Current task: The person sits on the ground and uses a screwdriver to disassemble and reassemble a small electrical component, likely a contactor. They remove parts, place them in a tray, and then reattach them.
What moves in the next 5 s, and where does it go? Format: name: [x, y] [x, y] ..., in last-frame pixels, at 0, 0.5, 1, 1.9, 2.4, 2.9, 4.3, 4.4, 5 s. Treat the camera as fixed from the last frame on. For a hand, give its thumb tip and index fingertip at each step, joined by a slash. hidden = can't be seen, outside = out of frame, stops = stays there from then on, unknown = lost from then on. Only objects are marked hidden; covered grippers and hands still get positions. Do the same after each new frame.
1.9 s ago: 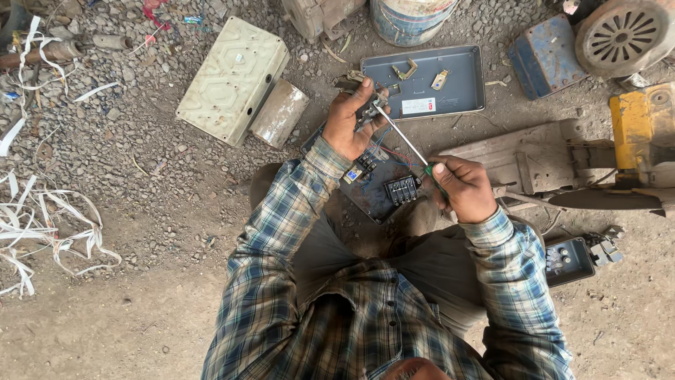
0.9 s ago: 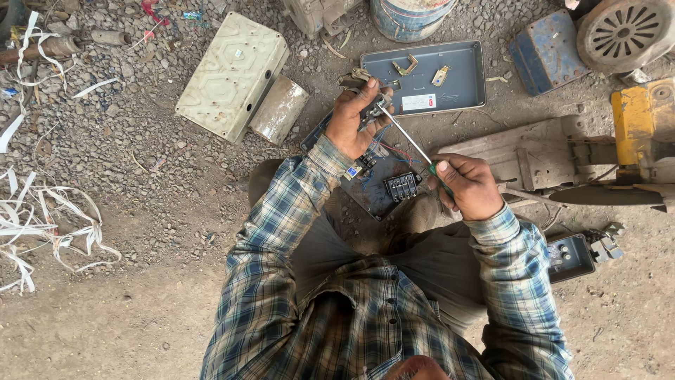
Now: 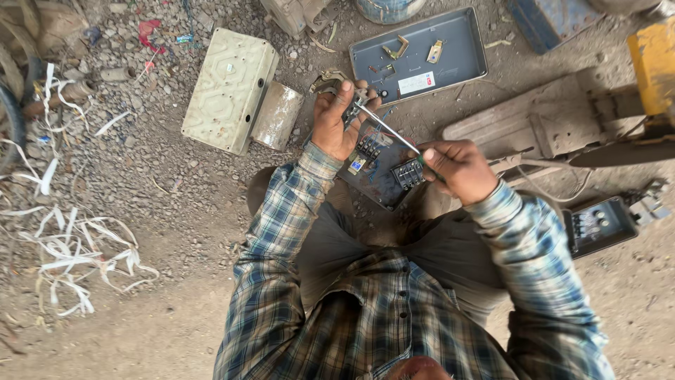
green-handled screwdriver: [401, 139] [395, 141] [392, 142] [397, 137] [390, 146] [404, 134] [395, 144] [404, 143] [419, 149]
brass-coloured metal contactor frame: [331, 83] [327, 93] [321, 97] [320, 97] [323, 98] [313, 95] [317, 99] [322, 99] [340, 95]
dark grey plastic contactor block: [353, 107] [346, 114] [343, 113] [341, 112] [344, 113] [339, 111] [341, 116] [347, 116] [368, 115]
left hand: [345, 86]/[356, 92] [334, 90]/[344, 95] [332, 93]/[343, 97] [330, 92]/[339, 96] [337, 95]/[342, 97] [335, 118]/[349, 102] [335, 100]/[328, 98] [360, 115]/[355, 94] [352, 105]/[341, 83]
right hand: [426, 152]/[412, 157] [419, 155]/[406, 155] [409, 163]/[409, 150] [409, 159]/[430, 150] [405, 166]/[413, 150] [412, 151]/[432, 136] [416, 158]/[418, 155] [419, 161]/[423, 164] [429, 173]/[443, 166]

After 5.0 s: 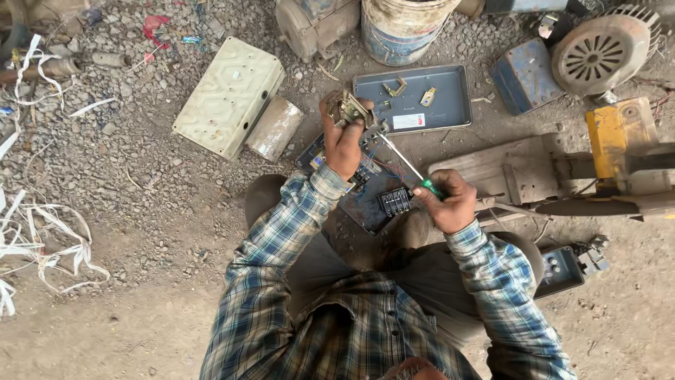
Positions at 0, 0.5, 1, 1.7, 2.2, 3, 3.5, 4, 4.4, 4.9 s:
green-handled screwdriver: [413, 169] [414, 167] [418, 168] [424, 171] [416, 167] [413, 165] [417, 165] [422, 172] [432, 180] [429, 178]
brass-coloured metal contactor frame: [348, 109] [353, 110] [356, 113] [355, 120] [351, 108] [342, 107] [347, 105] [349, 115] [356, 136] [354, 131]
dark grey plastic contactor block: [371, 131] [378, 134] [382, 135] [383, 141] [372, 133] [364, 126] [371, 128] [378, 137] [386, 149] [381, 142]
left hand: [357, 119]/[350, 97] [364, 119]/[351, 95] [367, 119]/[352, 94] [371, 132]/[353, 98] [363, 115]/[363, 101] [355, 112]/[352, 102] [360, 114]/[344, 94] [363, 126]/[348, 96] [373, 141]/[352, 112] [371, 139]/[355, 113]
right hand: [422, 191]/[433, 187] [430, 182]/[428, 195] [437, 176]/[426, 192] [435, 195]/[439, 182] [427, 186]/[434, 180] [429, 184]/[438, 183] [431, 187]/[440, 184] [429, 191]/[437, 183] [434, 194]/[439, 186] [449, 187]/[432, 193]

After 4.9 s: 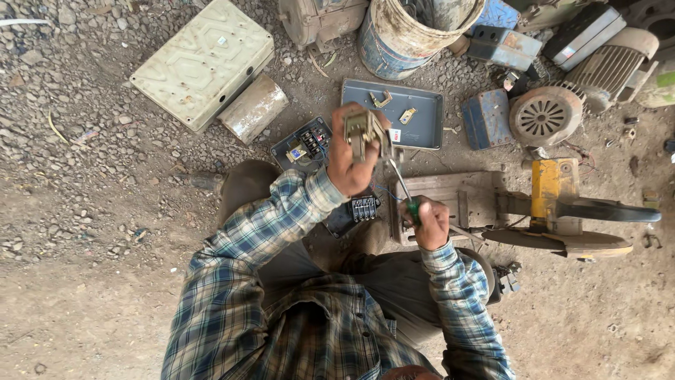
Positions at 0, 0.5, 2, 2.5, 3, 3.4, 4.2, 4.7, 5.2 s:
green-handled screwdriver: [406, 192] [399, 177] [446, 165] [429, 148] [396, 177] [376, 180] stops
brass-coloured metal contactor frame: [360, 130] [350, 108] [370, 117] [381, 130] [348, 102] [345, 108] [336, 98] stops
dark grey plastic contactor block: [384, 147] [371, 135] [385, 139] [395, 158] [364, 132] [355, 120] [355, 127] stops
left hand: [374, 141]/[366, 111] [358, 122]/[354, 96] [378, 122]/[375, 106] [396, 134]/[389, 118] [363, 116]/[363, 102] [340, 98]/[352, 103] [346, 101]/[350, 93] stops
right hand: [425, 204]/[405, 207] [418, 188]/[408, 204] [422, 187]/[422, 172] [402, 171]/[402, 159] [397, 207]/[395, 189] [388, 204]/[388, 195] [397, 199]/[381, 202] [394, 200]/[377, 206] [385, 200]/[385, 191]

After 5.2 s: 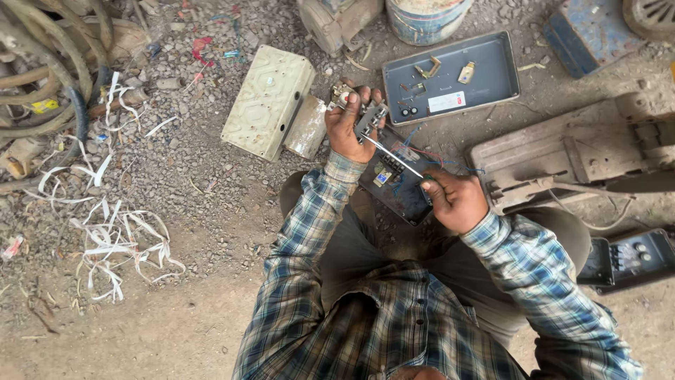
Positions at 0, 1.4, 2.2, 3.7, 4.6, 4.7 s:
green-handled screwdriver: [407, 167] [418, 164] [429, 167] [413, 170] stops
brass-coloured metal contactor frame: [342, 97] [343, 113] [352, 122] [343, 109] [345, 104] [346, 104]
dark grey plastic contactor block: [370, 119] [374, 132] [380, 142] [372, 130] stops
left hand: [352, 95]/[357, 85] [348, 123]/[343, 92] [357, 131]/[352, 99] [342, 111]/[342, 89] [361, 116]/[342, 82] [359, 117]/[344, 83]
right hand: [424, 181]/[425, 171] [441, 172]/[448, 188] [435, 188]/[443, 174] [425, 189]/[437, 179] stops

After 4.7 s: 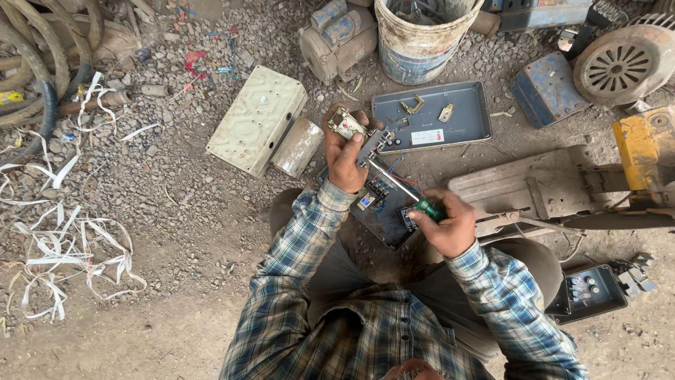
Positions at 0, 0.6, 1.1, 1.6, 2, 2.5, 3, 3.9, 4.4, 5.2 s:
green-handled screwdriver: [406, 190] [408, 192] [403, 193] [403, 195] [403, 196] [402, 197] [404, 194] [407, 196] [414, 196] [463, 161]
dark grey plastic contactor block: [372, 147] [377, 151] [374, 154] [374, 154] [372, 154] [372, 153] [374, 152] [376, 155] [377, 156] [418, 168]
left hand: [359, 137]/[346, 105] [359, 142]/[345, 107] [352, 138]/[343, 108] [349, 135]/[343, 109] [347, 136]/[340, 110] [350, 135]/[340, 109] [351, 135]/[342, 110] [353, 136]/[345, 111] [354, 135]/[351, 113] [359, 128]/[360, 120]
right hand: [415, 210]/[427, 200] [424, 208]/[428, 207] [424, 211]/[429, 212] [423, 207]/[425, 215] [416, 215]/[427, 213] [419, 210]/[425, 219] [423, 209]/[428, 218] [412, 213]/[431, 200] [426, 201]/[439, 201] [425, 178]/[419, 174]

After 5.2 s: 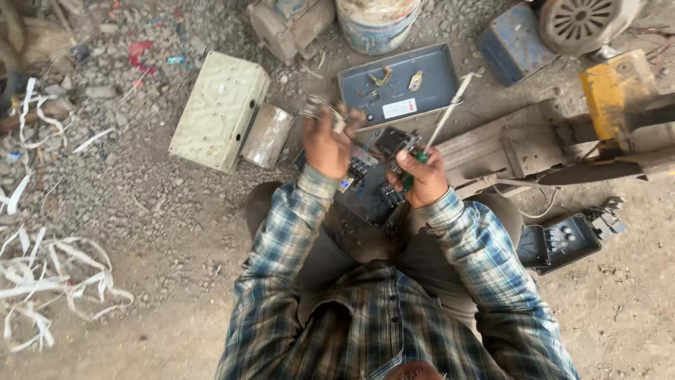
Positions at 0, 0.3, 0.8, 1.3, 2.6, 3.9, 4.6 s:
green-handled screwdriver: [438, 129] [440, 124] [419, 74] [435, 54] [441, 59] [426, 60] [447, 83]
brass-coloured metal contactor frame: [322, 112] [348, 117] [368, 95] [350, 82] [374, 86] [385, 89] hidden
dark grey plastic contactor block: [392, 142] [397, 140] [397, 89] hidden [412, 94] [412, 103] [424, 112]
left hand: [326, 107]/[326, 98] [362, 125]/[355, 104] [391, 112]/[379, 84] [367, 83]/[362, 75] [374, 100]/[372, 71] [393, 109]/[376, 61] [416, 122]/[434, 87]
right hand: [401, 152]/[395, 149] [405, 153]/[396, 147] [400, 111]/[392, 106] [420, 64]/[400, 69] [431, 83]/[423, 71] [421, 91]/[423, 82] [432, 108]/[428, 101]

